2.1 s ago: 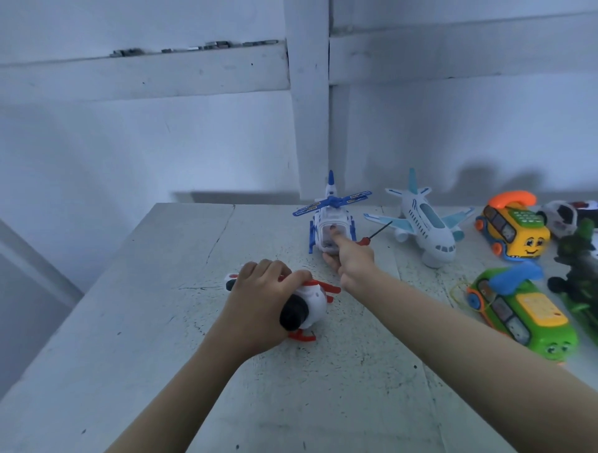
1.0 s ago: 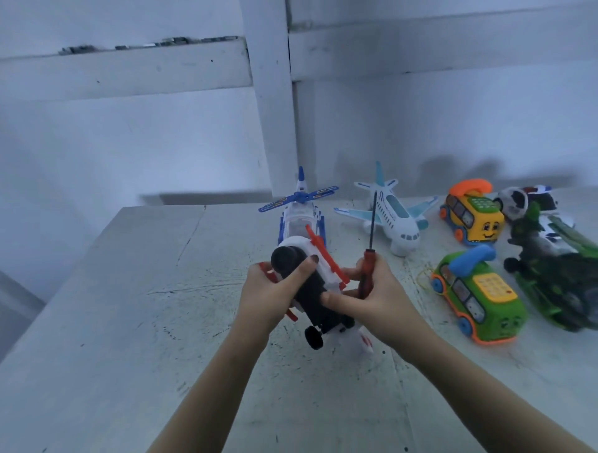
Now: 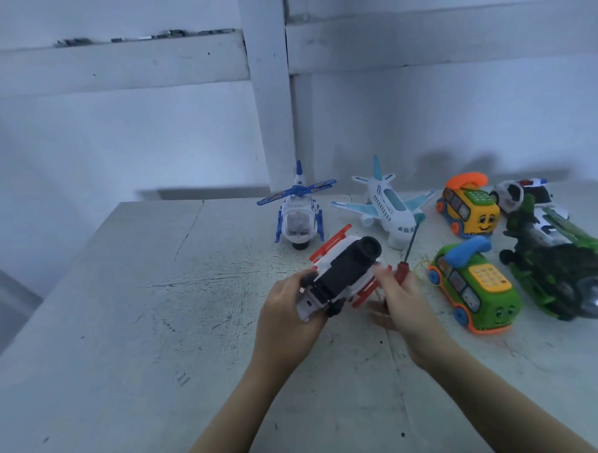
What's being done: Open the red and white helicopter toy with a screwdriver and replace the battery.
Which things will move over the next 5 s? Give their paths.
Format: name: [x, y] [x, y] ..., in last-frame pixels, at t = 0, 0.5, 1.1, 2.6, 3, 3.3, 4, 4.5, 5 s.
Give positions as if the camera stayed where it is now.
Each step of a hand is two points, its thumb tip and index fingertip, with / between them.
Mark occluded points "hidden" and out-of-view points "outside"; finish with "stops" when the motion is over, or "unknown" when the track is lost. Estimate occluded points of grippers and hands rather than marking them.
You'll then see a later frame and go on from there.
red and white toy helicopter: [344, 270] [344, 276] [336, 277] stops
red-handled screwdriver: [403, 268] [386, 242] [336, 240] [310, 233] [305, 233] [300, 233] [304, 231] stops
left hand: [331, 307]/[313, 274] [319, 299]/[305, 271] [315, 297]/[302, 270] [315, 299]/[300, 267] [315, 298]/[303, 271] [315, 297]/[300, 264] [314, 297]/[302, 270] stops
right hand: [373, 263]/[373, 274] [386, 250]/[407, 233] [336, 236]/[329, 197] [312, 207]/[296, 195] [291, 203]/[292, 178] [279, 209]/[279, 189] [288, 200]/[286, 169] [307, 200]/[300, 162] [297, 202]/[293, 176]

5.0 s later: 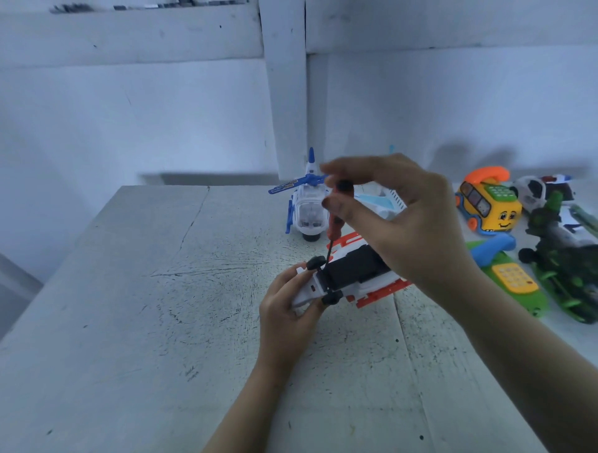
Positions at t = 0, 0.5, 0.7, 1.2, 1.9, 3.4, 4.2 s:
red and white toy helicopter: [351, 271] [351, 271] [351, 272] [352, 269] [352, 256] [371, 260] [373, 274]
red-handled screwdriver: [335, 223] [338, 226] [338, 228] [345, 232] [401, 265] [426, 297] [427, 260]
left hand: [330, 293]/[316, 265] [330, 294]/[315, 265] [331, 294]/[316, 266] [339, 293]/[316, 264] [346, 290]/[327, 273] [368, 288]/[344, 266] [350, 300]/[336, 266]
right hand: [325, 193]/[321, 163] [336, 188]/[326, 163] [331, 194]/[325, 173] [330, 205]/[330, 177] [398, 271]/[386, 261] [423, 294]/[418, 307] [423, 269]/[439, 244]

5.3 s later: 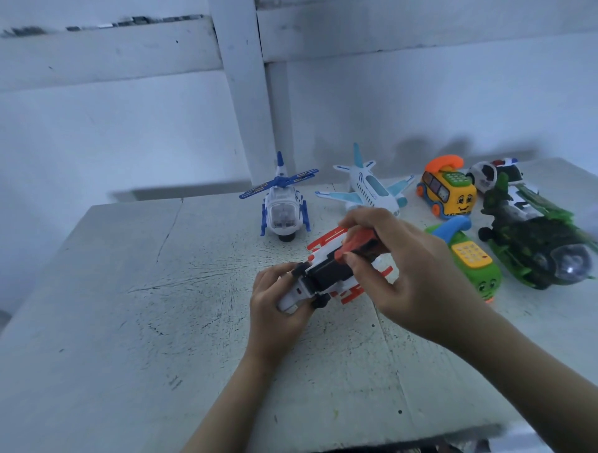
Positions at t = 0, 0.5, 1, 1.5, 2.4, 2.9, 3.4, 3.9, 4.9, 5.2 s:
red and white toy helicopter: [334, 270] [333, 270] [334, 271] [334, 272] [333, 272] [333, 272] [333, 269] [330, 266] [327, 252] [325, 245]
red-handled screwdriver: [348, 248] [341, 244] [333, 246] [324, 243] [316, 240] [318, 237] [321, 234] [327, 229] [372, 284] [372, 284]
left hand: [323, 292]/[308, 261] [322, 292]/[308, 263] [324, 294]/[308, 261] [325, 294]/[309, 263] [325, 296]/[309, 267] [324, 294]/[310, 264] [322, 294]/[308, 263] [320, 291]/[305, 260] [323, 284]/[306, 272] [326, 277]/[310, 273]
right hand: [345, 252]/[337, 222] [335, 231]/[342, 181] [329, 215]/[326, 195] [312, 211]/[310, 199] [308, 213]/[291, 194] [312, 213]/[302, 188] [323, 212]/[303, 188] [327, 217]/[310, 190] [362, 288]/[353, 280] [371, 295]/[358, 288]

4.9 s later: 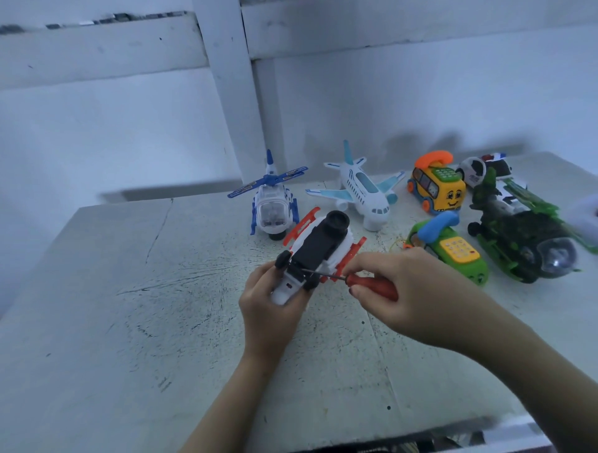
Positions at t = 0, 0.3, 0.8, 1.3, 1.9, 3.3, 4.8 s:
red and white toy helicopter: [316, 249] [314, 243] [323, 249] [318, 244] [321, 243] outside outside
red-handled screwdriver: [358, 281] [358, 281] [372, 285] [370, 275] [396, 245] outside outside
white battery: hidden hidden hidden [312, 243] [317, 241] outside outside
green battery: hidden hidden hidden [319, 248] [322, 248] outside outside
left hand: [312, 282]/[295, 270] [315, 275]/[299, 271] [322, 281]/[301, 264] [318, 273]/[300, 261] [326, 268]/[304, 245] outside/[593, 109] outside
right hand: [348, 285]/[339, 278] [357, 292]/[345, 286] [365, 285]/[354, 295] [369, 282]/[356, 273] [391, 243]/[383, 239] outside outside

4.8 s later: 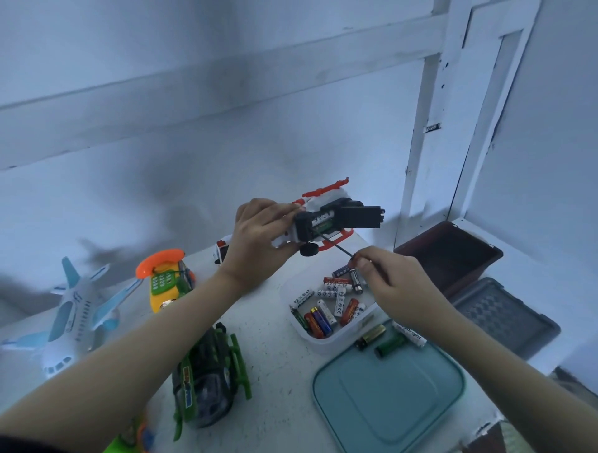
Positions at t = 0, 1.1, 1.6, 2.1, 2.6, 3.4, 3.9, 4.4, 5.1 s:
red and white toy helicopter: [320, 219] [324, 212] [322, 219] [326, 225] [323, 225] [328, 228] [333, 225] [328, 214] [329, 224]
red-handled screwdriver: [359, 261] [353, 260] [367, 266] [379, 254] [391, 270] [387, 259] [378, 265] [366, 264] [387, 253]
white battery: [322, 218] [324, 213] [323, 220] [326, 225] [331, 244] [326, 298] stops
green battery: [324, 226] [326, 221] [324, 228] [326, 233] [325, 232] [327, 237] [333, 236] [331, 225] [369, 293]
left hand: [302, 232]/[297, 212] [305, 230]/[299, 208] [303, 237]/[298, 214] [302, 238]/[300, 217] [301, 237]/[300, 219] [303, 239]/[305, 219] [312, 232]/[313, 216] [312, 227]/[309, 209] [308, 233]/[306, 214]
right hand: [357, 259]/[350, 270] [352, 256]/[345, 271] [370, 263]/[360, 284] [380, 248]/[370, 271] [393, 268]/[385, 287] [387, 257]/[381, 277] [377, 262]/[373, 282] [361, 263]/[361, 278] [383, 246]/[392, 274]

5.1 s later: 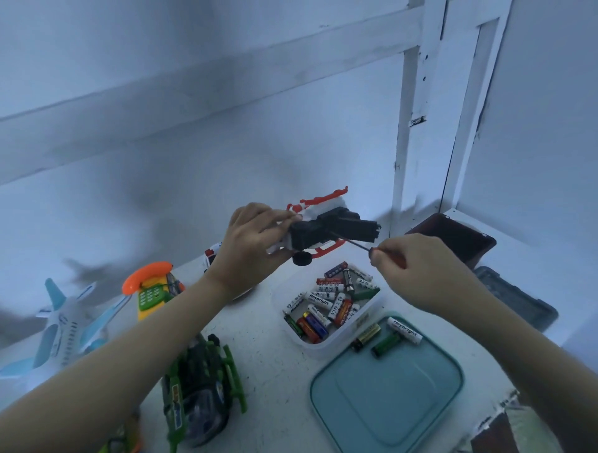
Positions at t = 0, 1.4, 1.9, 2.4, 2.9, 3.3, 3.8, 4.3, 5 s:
red and white toy helicopter: [316, 226] [320, 218] [311, 225] [309, 216] [278, 267] [282, 395] outside [303, 439] [290, 449]
red-handled screwdriver: [376, 253] [350, 259] [372, 269] [352, 302] [345, 402] [365, 418] [365, 418] [365, 418] hidden
green battery: hidden hidden [323, 240] [343, 286] [343, 286] [343, 286] [343, 286] hidden hidden
green battery: [387, 345] [387, 345] [387, 345] [387, 345] [381, 346] [376, 347] [370, 348] [310, 382] hidden
left hand: [296, 237]/[292, 218] [302, 236]/[298, 215] [289, 242]/[296, 220] [292, 234]/[276, 213] [271, 297]/[245, 265] [267, 443]/[244, 381] outside/[242, 446] outside/[258, 419] outside/[261, 433]
right hand: [372, 246]/[382, 274] [344, 252]/[346, 277] [368, 262]/[391, 288] [351, 297]/[350, 302] [348, 387]/[347, 377] [388, 357]/[373, 356] [374, 353]/[365, 348] [313, 398]/[303, 356] [283, 450]/[279, 433]

